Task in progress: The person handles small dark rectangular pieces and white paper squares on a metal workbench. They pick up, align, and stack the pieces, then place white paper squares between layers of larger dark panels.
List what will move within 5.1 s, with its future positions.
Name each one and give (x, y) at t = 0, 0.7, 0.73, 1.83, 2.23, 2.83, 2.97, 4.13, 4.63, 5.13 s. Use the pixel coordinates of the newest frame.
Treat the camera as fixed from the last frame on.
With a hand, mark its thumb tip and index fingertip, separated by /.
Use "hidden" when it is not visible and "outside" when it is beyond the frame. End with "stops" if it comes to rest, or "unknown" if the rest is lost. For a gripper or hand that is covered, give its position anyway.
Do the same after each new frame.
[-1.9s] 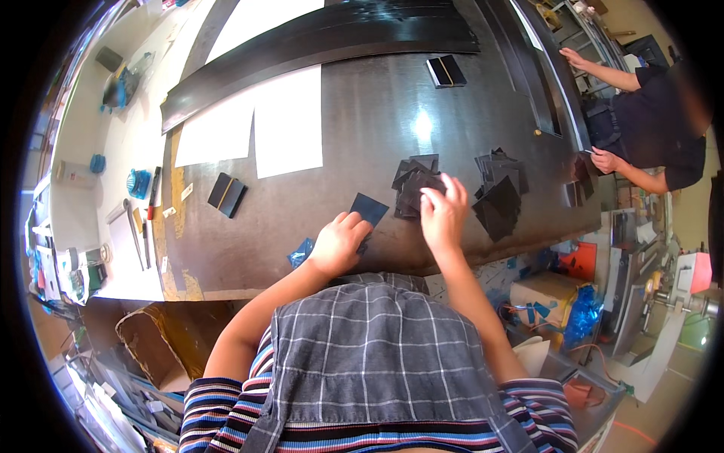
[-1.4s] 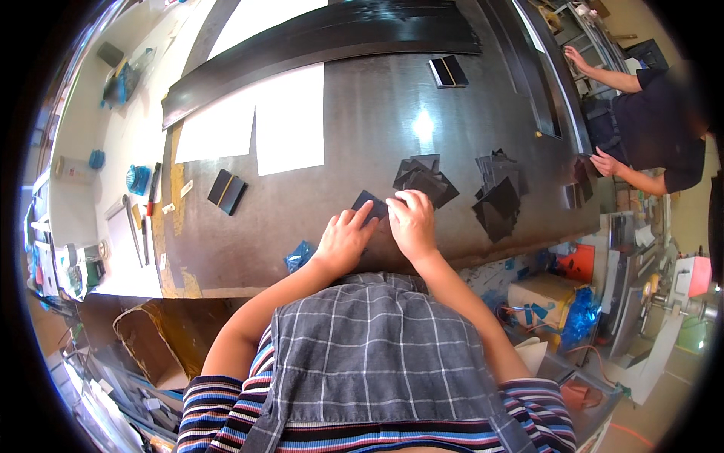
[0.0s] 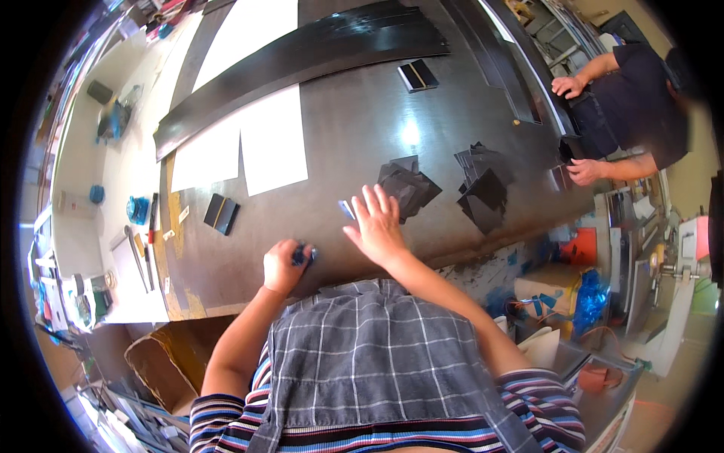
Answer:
banded stack of dark rectangular pieces: (222, 214) (222, 214) (222, 214) (222, 214) (222, 214) (228, 204) (250, 215) (212, 242) stops
crumpled blue film: (303, 256) (469, 250) (487, 244) hidden hidden hidden hidden hidden hidden hidden
left hand: (308, 250)/(297, 255) (464, 215)/(487, 232) (475, 220)/(494, 237) (455, 262)/(462, 268) (342, 273)/(339, 268) (244, 205)/(215, 188) (253, 204)/(242, 192) (261, 242)/(233, 214) (325, 251)/(320, 220) (335, 260)/(326, 227)
right hand: (348, 227)/(355, 199) (482, 245)/(489, 238) (492, 242)/(497, 238) (530, 297)/(534, 293) (487, 308)/(487, 310) (400, 267)/(401, 266) (348, 250)/(349, 244) (347, 212)/(358, 197) (360, 218)/(362, 217) (343, 212)/(344, 209)

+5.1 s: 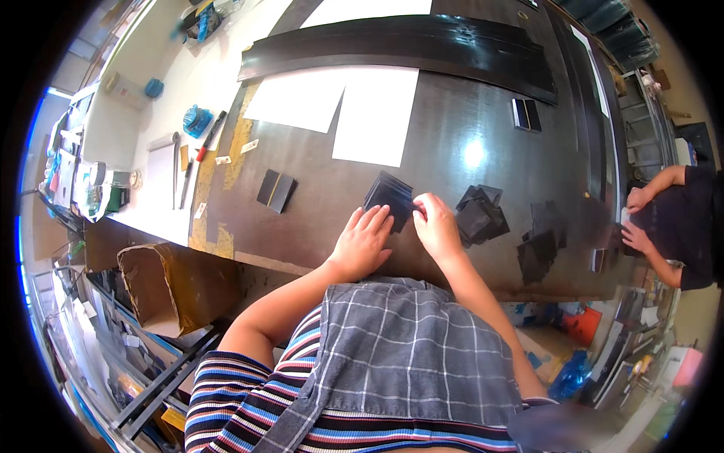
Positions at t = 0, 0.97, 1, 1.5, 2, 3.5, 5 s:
small dark blade: (415, 207) (403, 216) (409, 212) hidden hidden hidden hidden
dark rectangular piece: hidden (393, 218) (396, 215) (448, 213) (453, 214) hidden hidden
left hand: (387, 252)/(392, 218) (383, 246)/(390, 223) (383, 245)/(391, 223) (389, 239)/(402, 222) (386, 245)/(398, 228) (377, 241)/(392, 222) (380, 246)/(396, 231)
right hand: (415, 210)/(417, 208) (411, 221)/(410, 215) (417, 217)/(416, 211) (460, 215)/(463, 210) (408, 221)/(408, 217) (412, 218)/(413, 212) (407, 226)/(408, 223)

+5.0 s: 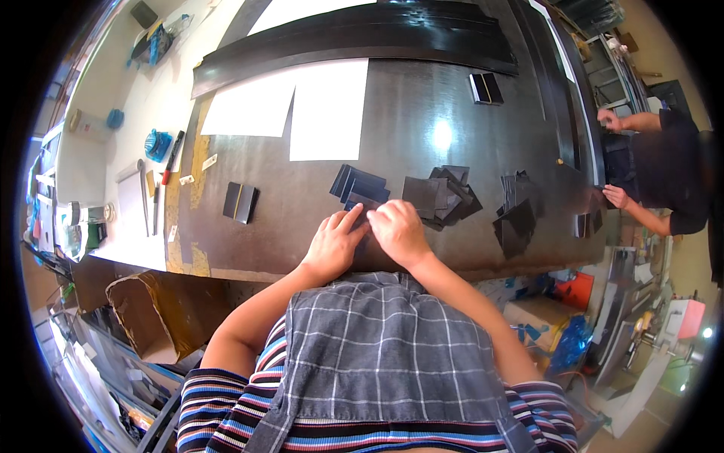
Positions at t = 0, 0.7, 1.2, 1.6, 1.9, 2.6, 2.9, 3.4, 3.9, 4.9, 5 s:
small dark blade: hidden (383, 221) hidden hidden hidden hidden hidden hidden hidden (391, 206) (388, 209)
dark rectangular piece: (362, 207) (373, 226) (435, 213) (440, 211) (440, 211) hidden hidden hidden hidden hidden hidden
dark rectangular piece: hidden hidden hidden hidden hidden (368, 206) (369, 199) (372, 211) (418, 194) hidden hidden
left hand: (352, 242)/(366, 225) (348, 255)/(366, 241) (359, 257)/(351, 253) (354, 242)/(372, 222) (357, 242)/(370, 223) (361, 237)/(377, 216) (359, 244)/(378, 222) (361, 243)/(377, 221) (366, 224)/(381, 198) (364, 239)/(374, 220) (366, 239)/(378, 222)
right hand: (376, 218)/(376, 215) (387, 226)/(385, 224) (453, 212)/(455, 205) (386, 220)/(385, 216) (383, 227)/(382, 225) (437, 204)/(440, 197) (390, 213)/(390, 209) (393, 219)/(393, 210) (414, 202)/(416, 196) (399, 210)/(398, 204) (397, 211)/(395, 207)

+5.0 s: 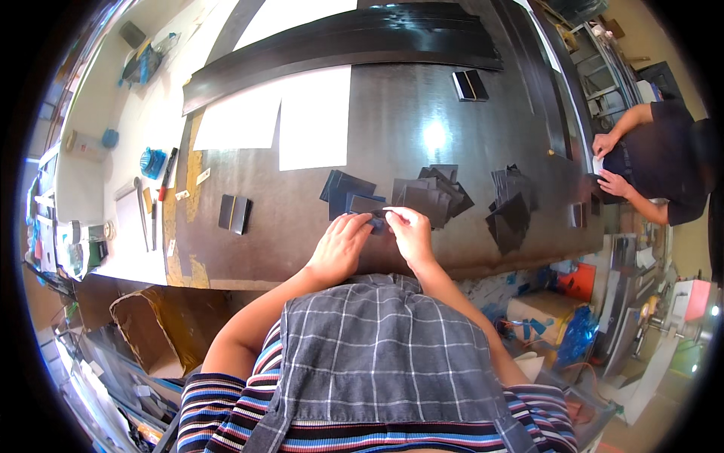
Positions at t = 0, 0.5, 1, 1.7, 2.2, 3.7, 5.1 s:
small dark blade: (380, 212) hidden hidden (398, 217) hidden hidden hidden
dark rectangular piece: (366, 208) (412, 197) (411, 191) hidden hidden hidden hidden
dark rectangular piece: hidden (362, 211) (358, 213) (388, 217) (422, 213) hidden hidden
right hand: (388, 214)/(386, 210) (425, 202)/(427, 194) (376, 217)/(374, 211) (405, 216)/(403, 213) (427, 212)/(428, 204) (367, 228)/(365, 222) (373, 214)/(372, 210)

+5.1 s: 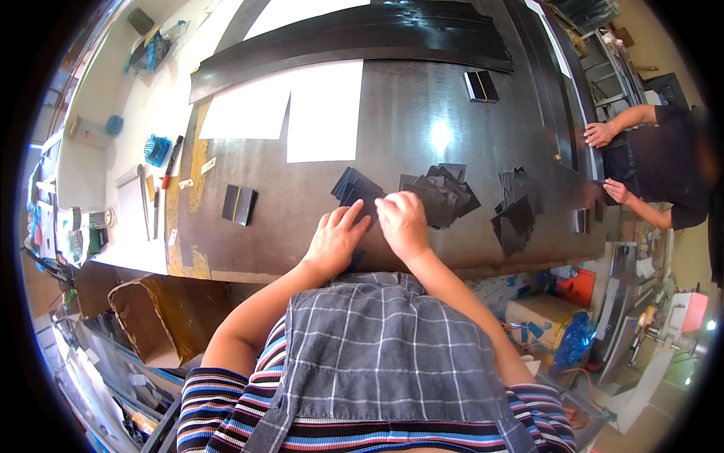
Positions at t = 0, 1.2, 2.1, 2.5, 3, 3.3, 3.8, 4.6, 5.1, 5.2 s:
dark rectangular piece: hidden hidden hidden hidden (366, 206) (377, 209) (391, 215) hidden hidden hidden
left hand: (350, 242)/(366, 219) (352, 239)/(369, 214) (354, 243)/(369, 217) (350, 243)/(370, 218) (354, 241)/(369, 218) (358, 242)/(375, 218) (345, 251)/(363, 236) (360, 247)/(380, 223) stops
right hand: (379, 210)/(378, 207) (378, 208)/(377, 203) (429, 197)/(429, 190) (377, 217)/(376, 213) (378, 216)/(376, 208) (395, 211)/(392, 207) (407, 209)/(405, 206) (396, 216)/(395, 210) stops

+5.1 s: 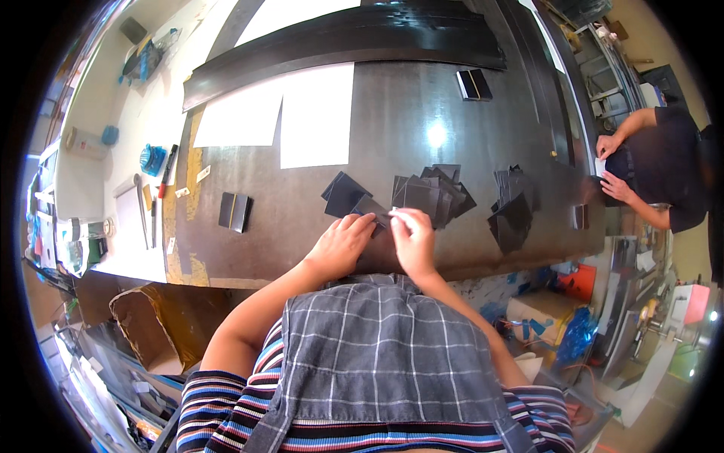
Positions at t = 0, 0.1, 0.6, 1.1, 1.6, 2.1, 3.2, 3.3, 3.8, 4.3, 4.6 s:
small dark blade: (385, 216) (387, 215) hidden hidden hidden hidden hidden hidden (393, 163) (393, 163) hidden
crumpled blue film: hidden hidden (348, 262) (348, 262) (348, 262) (348, 262) (350, 263) (349, 265) (324, 245) hidden hidden
left hand: (355, 250)/(374, 226) (354, 253)/(378, 228) (347, 243)/(361, 222) (347, 246)/(360, 225) (344, 231)/(358, 214) (346, 247)/(360, 225) (347, 267)/(351, 258) (348, 266)/(346, 260) (325, 228)/(320, 245) (399, 204)/(427, 211) (508, 233)/(518, 237)
right hand: (394, 220)/(392, 215) (397, 216)/(392, 212) (381, 206)/(380, 201) (370, 226)/(367, 220) (412, 197)/(412, 191) (372, 217)/(372, 213) (413, 189)/(413, 183) (403, 178)/(405, 166) (342, 224)/(351, 187) (421, 220)/(431, 197) (509, 251)/(532, 235)

